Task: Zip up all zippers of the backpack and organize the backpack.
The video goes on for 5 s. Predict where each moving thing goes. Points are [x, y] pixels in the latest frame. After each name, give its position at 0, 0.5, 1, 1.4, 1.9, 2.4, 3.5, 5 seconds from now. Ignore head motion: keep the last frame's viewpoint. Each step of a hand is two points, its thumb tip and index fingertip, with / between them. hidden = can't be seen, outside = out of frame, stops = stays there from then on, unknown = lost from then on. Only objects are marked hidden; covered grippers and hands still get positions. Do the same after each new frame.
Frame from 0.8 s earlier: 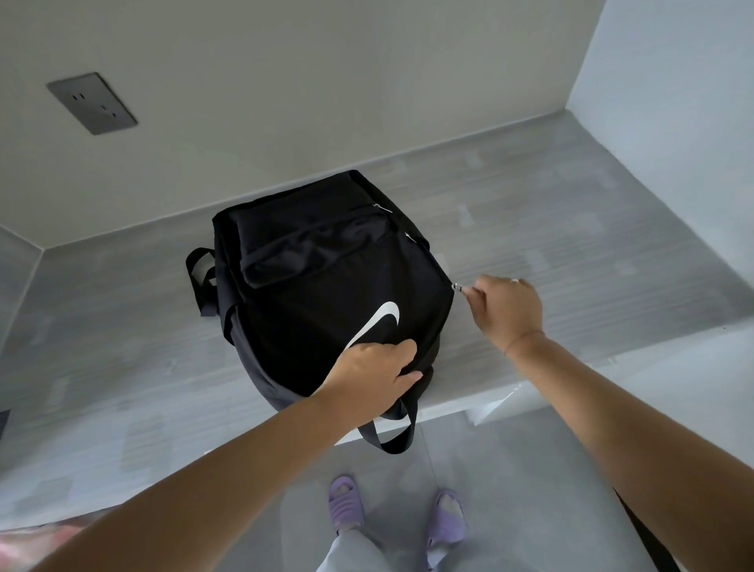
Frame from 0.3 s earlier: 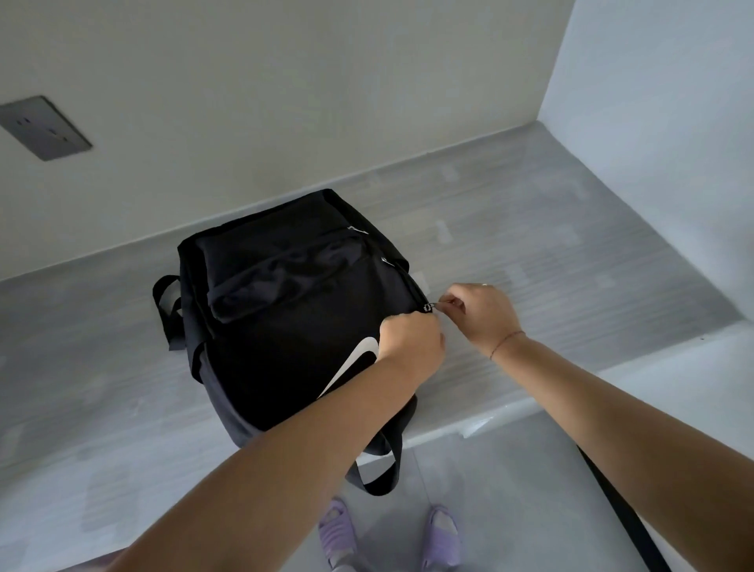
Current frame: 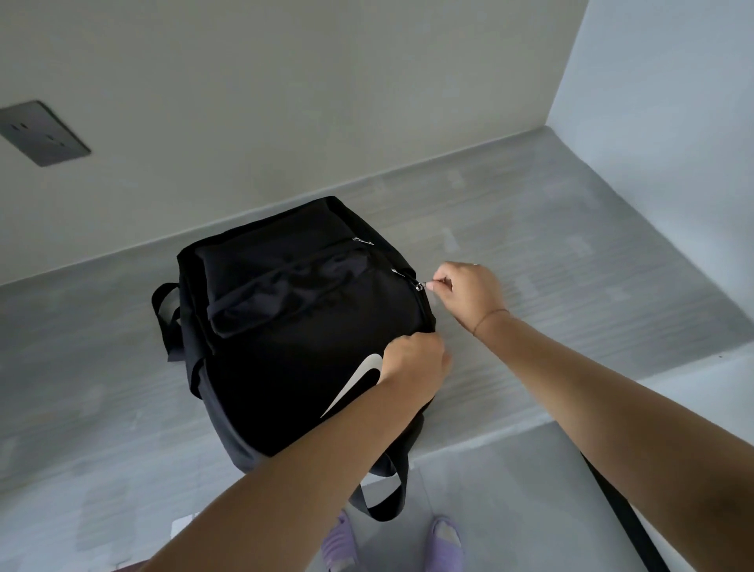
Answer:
black Nike backpack: [300, 330] [306, 332] [310, 341] [271, 332] [134, 287] [96, 234] [176, 217] [206, 176]
left hand: [432, 344]/[425, 355] [430, 351]/[408, 354] [308, 431]/[317, 440] [223, 415]/[220, 411] outside outside [69, 164]/[61, 133] [108, 152]/[114, 150]
right hand: [430, 279]/[439, 284] [407, 272]/[417, 269] [390, 310]/[392, 317] [357, 298]/[362, 303] [210, 290]/[185, 297] [117, 236]/[60, 239] [201, 113]/[241, 19] [270, 109]/[274, 124]

